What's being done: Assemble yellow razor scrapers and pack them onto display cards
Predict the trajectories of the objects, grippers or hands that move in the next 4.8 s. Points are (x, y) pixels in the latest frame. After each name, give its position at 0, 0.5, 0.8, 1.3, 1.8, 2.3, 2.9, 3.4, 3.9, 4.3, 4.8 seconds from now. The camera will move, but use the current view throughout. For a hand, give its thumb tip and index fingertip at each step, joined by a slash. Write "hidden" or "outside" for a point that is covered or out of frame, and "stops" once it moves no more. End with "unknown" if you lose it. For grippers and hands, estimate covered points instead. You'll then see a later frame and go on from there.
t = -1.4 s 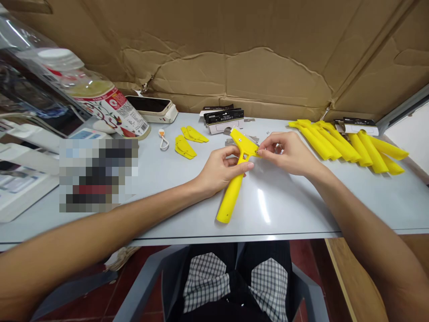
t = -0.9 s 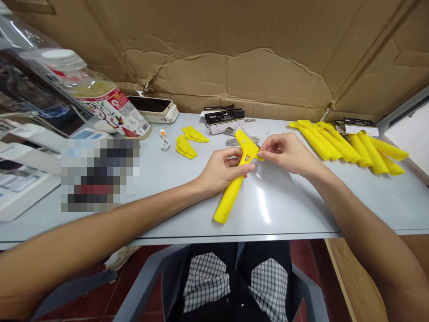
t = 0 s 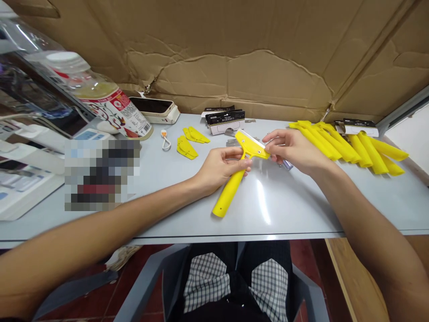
yellow razor scraper: (237, 176) (229, 172) (228, 172) (225, 173) (231, 172) (232, 173) (231, 175) (233, 178) (233, 181) (234, 184) (231, 180)
small clear-handled screwdriver: (284, 162) (284, 162) (284, 162) (284, 162) (284, 146) stops
left hand: (257, 163)/(249, 153) (245, 168)/(254, 153) (243, 168)/(255, 158) (250, 158)/(247, 146) (249, 154)/(247, 143) (249, 155)/(245, 147) (248, 157)/(246, 149) (251, 161)/(250, 152) (254, 165)/(252, 158) (257, 167)/(253, 161) (251, 160)/(251, 153)
right hand: (263, 152)/(264, 144) (260, 155)/(261, 145) (255, 157)/(261, 146) (275, 141)/(279, 139) (289, 150)/(282, 149) (281, 158)/(278, 161) (282, 158)/(277, 161) (284, 158)/(278, 160) (275, 150)/(274, 152) (259, 157)/(259, 161) (265, 148)/(261, 152)

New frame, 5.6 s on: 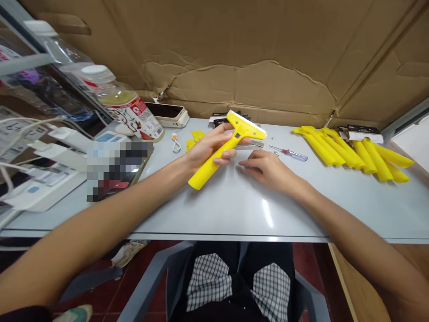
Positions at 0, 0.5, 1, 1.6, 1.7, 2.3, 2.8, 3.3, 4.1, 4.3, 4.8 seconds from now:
yellow razor scraper: (221, 154) (226, 160) (236, 180) (239, 186) (238, 186) (239, 186) (236, 179) (239, 179) stops
left hand: (236, 135)/(239, 124) (240, 144)/(240, 136) (255, 163)/(251, 156) (261, 169)/(255, 162) (261, 169)/(255, 163) (262, 171)/(256, 165) (253, 163)/(251, 156) (253, 162)/(254, 155) (256, 163)/(252, 155) (254, 163)/(251, 156) (257, 163)/(248, 156)
right hand: (247, 168)/(238, 167) (266, 161)/(261, 167) (270, 154)/(279, 147) (262, 161)/(266, 161) (262, 162)/(265, 160) (257, 167)/(267, 154) (286, 151)/(292, 144) (288, 154)/(285, 152) (283, 158)/(276, 156) (281, 157)/(274, 155) (282, 149)/(273, 147)

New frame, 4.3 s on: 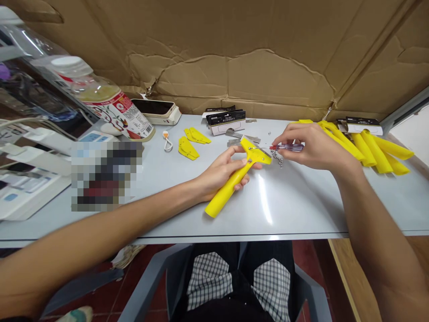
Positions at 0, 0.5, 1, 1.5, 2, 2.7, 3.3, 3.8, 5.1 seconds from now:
small clear-handled screwdriver: (280, 147) (279, 144) (278, 142) stops
right hand: (278, 153)/(271, 151) (279, 145)/(270, 143) (284, 145)/(280, 145) (276, 141)/(276, 145) (281, 151)/(281, 144) (280, 143)/(285, 141) stops

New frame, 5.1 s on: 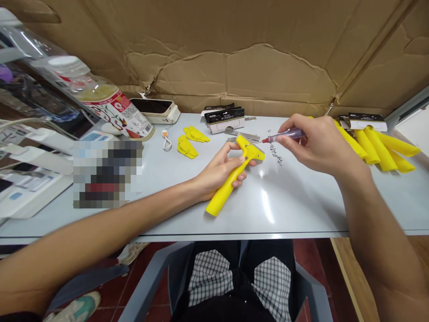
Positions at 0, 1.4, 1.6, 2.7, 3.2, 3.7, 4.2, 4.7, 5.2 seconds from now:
small clear-handled screwdriver: (274, 138) (275, 139) (274, 140) (275, 140) (278, 142) (277, 142) (277, 144) (278, 153) (292, 142)
left hand: (249, 157)/(240, 150) (249, 157)/(240, 150) (250, 157)/(241, 150) (249, 157)/(240, 152) (249, 158)/(241, 153) (248, 158)/(241, 153) (249, 157)/(241, 152) (248, 157)/(246, 152) (251, 155)/(251, 157)
right hand: (278, 139)/(281, 139) (277, 138)/(280, 141) (277, 148)/(275, 138) (278, 146)/(279, 143) (276, 140)/(286, 149) (277, 144)/(283, 146) (275, 141)/(282, 152) (276, 158)/(271, 156) (293, 147)/(292, 145)

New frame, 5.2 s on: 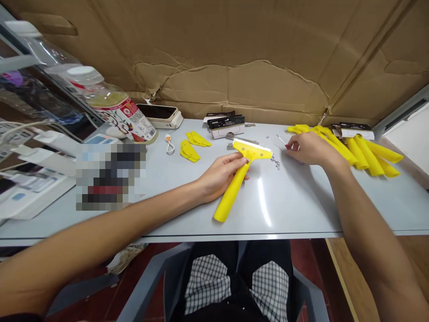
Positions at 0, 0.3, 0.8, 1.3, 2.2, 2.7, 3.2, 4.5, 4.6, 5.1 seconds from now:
yellow razor scraper: (237, 180) (242, 177) (243, 172) (244, 172) (246, 172) (243, 171) (251, 160) (254, 157) (255, 157) (290, 122)
small clear-handled screwdriver: (289, 148) (286, 149) (280, 159) stops
black and white display card: (227, 124) (227, 124) (227, 124) (227, 124) (227, 124) (227, 124) (221, 118) (205, 90) (207, 92) (246, 135)
left hand: (251, 159)/(251, 161) (248, 154)/(247, 155) (246, 150)/(241, 150) (247, 151)/(244, 150) (246, 153)/(246, 146) (245, 149)/(233, 136) (213, 124)/(214, 117) (200, 101)/(187, 103) (200, 101)/(185, 103) (235, 137)/(226, 138)
right hand: (290, 153)/(289, 150) (286, 149)/(289, 148) (238, 169)/(247, 174) (236, 174)/(245, 176) (243, 179)/(234, 174) (239, 174)/(234, 166) (249, 162)/(246, 157) (251, 161)/(247, 156) (252, 161)/(248, 155) (287, 126)/(287, 122)

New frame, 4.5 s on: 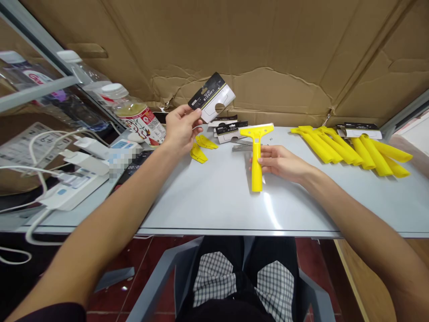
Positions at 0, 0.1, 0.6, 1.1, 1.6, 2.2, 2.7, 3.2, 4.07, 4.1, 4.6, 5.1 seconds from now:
yellow razor scraper: (257, 157) (257, 157) (290, 124) (287, 127) (273, 137) (263, 145) (261, 150) (239, 176) (241, 165) (238, 165) (245, 166) (250, 167)
black and white display card: (212, 98) (214, 100) (250, 137) (257, 150) (259, 158) (256, 164) (253, 165) (249, 157) (234, 140) (234, 140) (236, 141) (239, 145)
left hand: (207, 108)/(196, 110) (207, 108)/(195, 110) (238, 139)/(231, 140) (246, 155)/(243, 150) (249, 156)/(244, 150) (255, 165)/(246, 155) (256, 166)/(245, 155) (253, 157)/(240, 137) (237, 141)/(222, 130) (236, 141)/(222, 130) (239, 144)/(225, 134) (242, 143)/(237, 135)
right hand: (254, 162)/(250, 157) (255, 161)/(251, 156) (288, 128)/(288, 124) (283, 131)/(284, 128) (270, 141)/(277, 132) (260, 151)/(269, 138) (280, 123)/(282, 131) (261, 145)/(264, 150) (243, 172)/(256, 140) (243, 172)/(256, 140) (238, 178)/(245, 145) (246, 175)/(243, 152)

